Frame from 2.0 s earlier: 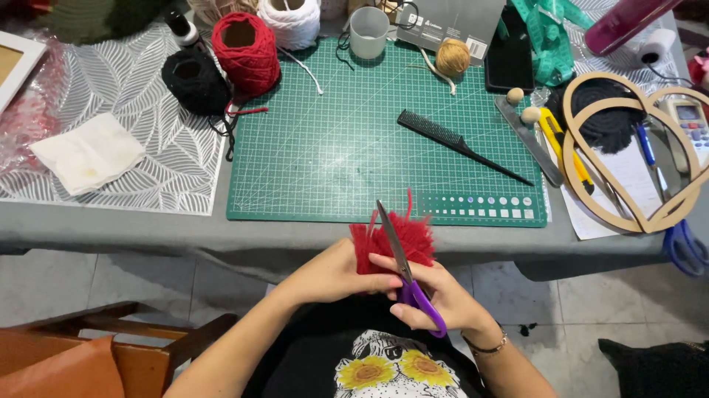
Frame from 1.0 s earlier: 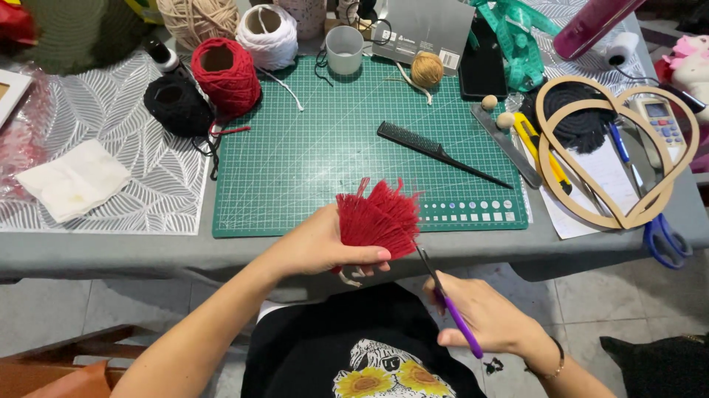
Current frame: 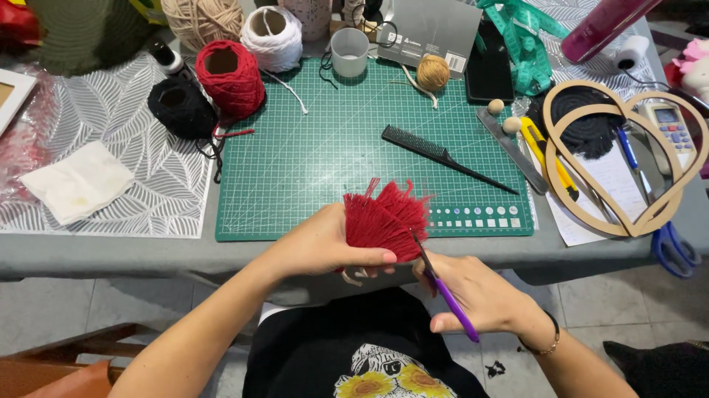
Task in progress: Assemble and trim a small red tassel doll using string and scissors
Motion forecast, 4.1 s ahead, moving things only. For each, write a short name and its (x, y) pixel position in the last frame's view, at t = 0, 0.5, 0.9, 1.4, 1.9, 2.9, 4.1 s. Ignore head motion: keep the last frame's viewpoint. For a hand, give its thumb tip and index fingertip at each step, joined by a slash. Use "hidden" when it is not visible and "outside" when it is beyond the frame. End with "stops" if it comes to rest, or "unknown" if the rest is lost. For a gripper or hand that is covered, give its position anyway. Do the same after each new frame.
purple-handled scissors: (439, 282) (440, 281) (438, 276) (439, 273) stops
left hand: (394, 260)/(391, 257) (394, 261)/(388, 257) (394, 261)/(389, 259) (395, 261)/(390, 260) (397, 259)/(389, 256) (402, 249)/(375, 259) (405, 241)/(359, 241)
right hand: (434, 326)/(430, 291) (435, 323)/(431, 290) (434, 320)/(433, 292) (431, 318)/(440, 295) (429, 311)/(444, 294) (431, 311)/(419, 278) (440, 316)/(433, 288)

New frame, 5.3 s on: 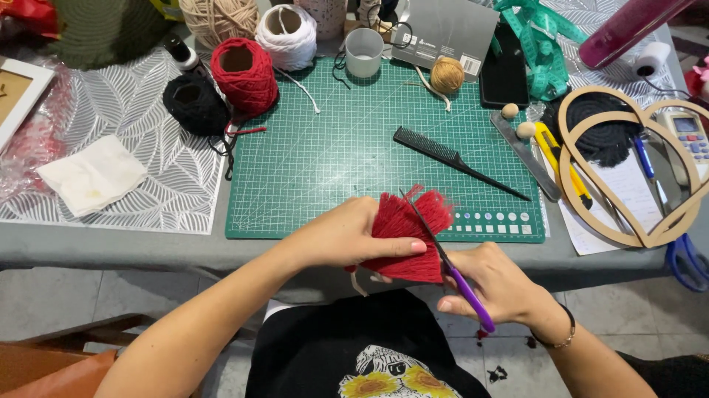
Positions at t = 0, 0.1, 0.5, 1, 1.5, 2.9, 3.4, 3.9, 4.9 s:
purple-handled scissors: (449, 265) (449, 264) (449, 263) (448, 260) (447, 259) (445, 251) stops
right hand: (429, 307)/(451, 288) (429, 305)/(454, 287) (432, 300)/(453, 286) (436, 312)/(441, 276) (430, 302)/(447, 279) (431, 301)/(443, 275) (426, 293)/(448, 276) (431, 290)/(454, 279) (432, 294)/(449, 275)

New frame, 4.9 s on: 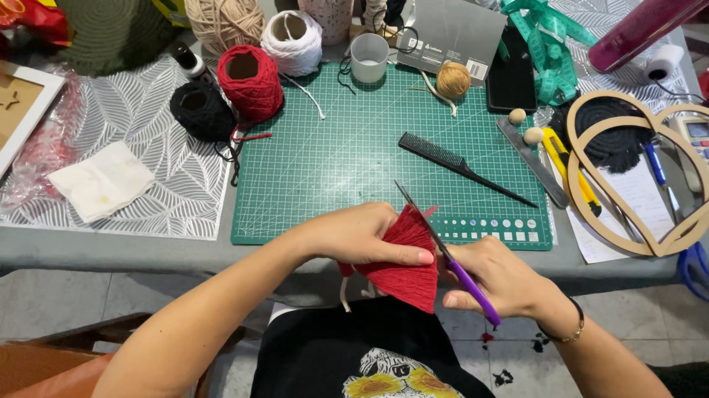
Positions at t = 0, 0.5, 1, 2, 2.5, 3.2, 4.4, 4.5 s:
red tassel doll: (398, 260) (390, 260) (333, 255) (283, 234) (301, 212) (352, 190) (368, 203) (367, 204)
purple-handled scissors: (452, 261) (469, 250) (487, 247) (517, 185) stops
clump of red yarn trimmings: hidden hidden (407, 239) (495, 339) (526, 374) hidden hidden hidden
left hand: (427, 261)/(381, 265) (420, 259)/(375, 263) (365, 248)/(318, 249) (289, 192)/(307, 224) (306, 164)/(328, 195) (331, 150)/(369, 164) (358, 217)/(371, 233) (357, 216)/(372, 231)
right hand: (436, 303)/(454, 284) (460, 291)/(468, 277) (487, 272)/(499, 283) (399, 258)/(379, 248) outside/(534, 385) (357, 234)/(370, 218) (385, 230)/(390, 217) (387, 227)/(389, 221)

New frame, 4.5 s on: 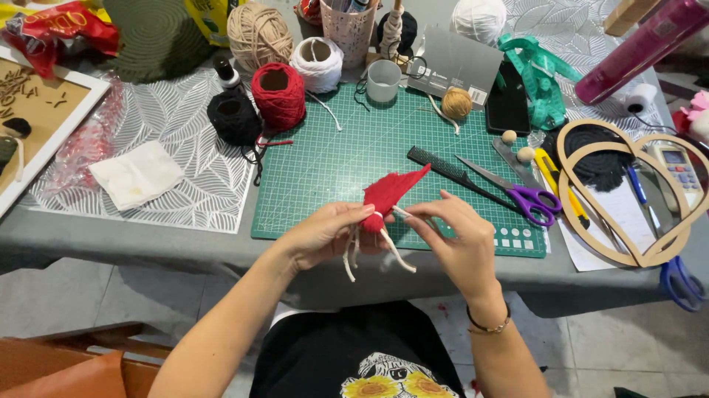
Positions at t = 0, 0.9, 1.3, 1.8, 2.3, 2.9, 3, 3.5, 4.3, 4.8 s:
red tassel doll: (385, 197) (385, 213) (394, 201) (402, 218) (395, 219) (400, 216) (401, 212) (403, 194) (414, 179) (410, 177)
left hand: (376, 206)/(387, 223) (362, 183)/(386, 229) (386, 243)/(375, 183) (395, 204)/(391, 189) (398, 203)/(397, 186) (404, 197)/(408, 179) (408, 191)/(413, 175) (411, 169)/(399, 158) (410, 166)/(396, 161) (404, 163)/(383, 162)
right hand: (403, 216)/(405, 211) (417, 196)/(415, 195) (415, 188)/(413, 187) (422, 192)/(421, 185) (427, 195)/(421, 189) (422, 226)/(408, 245) (421, 230)/(410, 251) (444, 238)/(444, 230) (395, 195)/(400, 199) (403, 202)/(405, 204)

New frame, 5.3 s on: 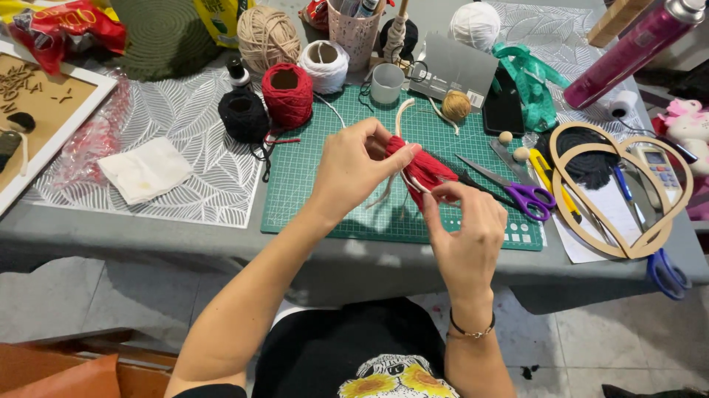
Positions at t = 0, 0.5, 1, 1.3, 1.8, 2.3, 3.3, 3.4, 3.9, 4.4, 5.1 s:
red tassel doll: (422, 169) (427, 163) (435, 158) (436, 160) (429, 168) (425, 182) (385, 205) (388, 203) (383, 197) (386, 201) (390, 212)
left hand: (416, 149)/(397, 150) (422, 146)/(402, 149) (425, 146)/(404, 148) (424, 149)/(403, 151) (410, 154)/(396, 154) (403, 158)/(395, 150) (375, 206)/(387, 188) (374, 216)/(390, 188) (401, 282)/(392, 214) (390, 240)/(376, 207) (357, 217)/(372, 205)
right hand: (427, 192)/(434, 191) (428, 196)/(415, 172) (421, 198)/(425, 170) (418, 196)/(429, 170) (441, 195)/(441, 203) (450, 199)/(455, 208) (396, 230)/(385, 199) (393, 253)/(385, 212) (397, 246)/(389, 201) (406, 249)/(404, 210) (431, 229)/(418, 208)

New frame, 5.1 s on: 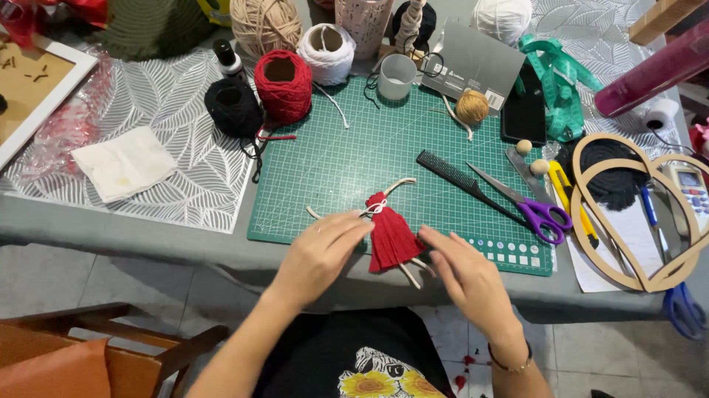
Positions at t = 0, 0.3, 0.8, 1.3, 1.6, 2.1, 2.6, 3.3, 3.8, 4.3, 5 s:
red tassel doll: (390, 234) (392, 234) (383, 235) (378, 216) (380, 214) (387, 211) stops
black tail comb: (471, 187) (471, 187) (471, 187) (464, 184) (462, 184) (437, 206) (444, 206) (442, 205) (444, 224) (444, 240) (474, 218)
left hand: (353, 237)/(370, 225) (375, 204)/(390, 202) (380, 205)/(383, 205) (384, 187)/(385, 189) (381, 187)/(389, 187) (366, 227)/(400, 193) (364, 230)/(401, 195) (360, 231)/(398, 198) (360, 232)/(399, 199) (360, 233)/(399, 199) (382, 247)/(407, 203)
right hand: (433, 257)/(421, 230) (403, 210)/(399, 189) (416, 238)/(415, 234) (457, 196)/(461, 185) (471, 189)/(467, 175) (464, 202)/(445, 194) (470, 201)/(450, 194) (465, 201)/(446, 196) (472, 218)/(452, 214) (466, 229)/(453, 229) (489, 229)/(480, 217)

